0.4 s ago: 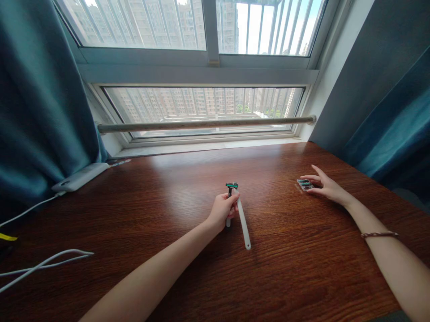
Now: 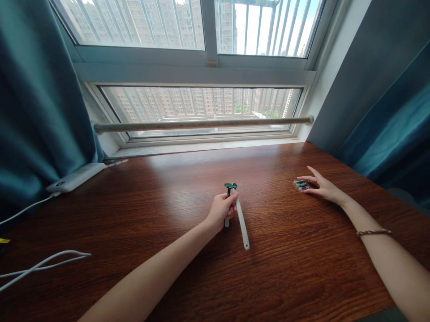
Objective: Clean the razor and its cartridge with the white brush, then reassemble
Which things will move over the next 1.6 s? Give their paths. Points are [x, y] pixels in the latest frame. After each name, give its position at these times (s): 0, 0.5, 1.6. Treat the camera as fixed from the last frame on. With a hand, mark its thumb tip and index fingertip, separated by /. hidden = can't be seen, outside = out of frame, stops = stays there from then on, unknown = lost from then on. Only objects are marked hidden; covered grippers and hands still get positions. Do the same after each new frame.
razor with green head: [228, 202] [232, 202] [282, 186]
white cleaning brush: [241, 220] [241, 220] [304, 188]
left hand: [239, 194]/[234, 203] [242, 193]/[238, 201] [283, 177]/[283, 182]
right hand: [305, 190]/[308, 167] [288, 185]/[288, 175] [302, 196]/[297, 190]

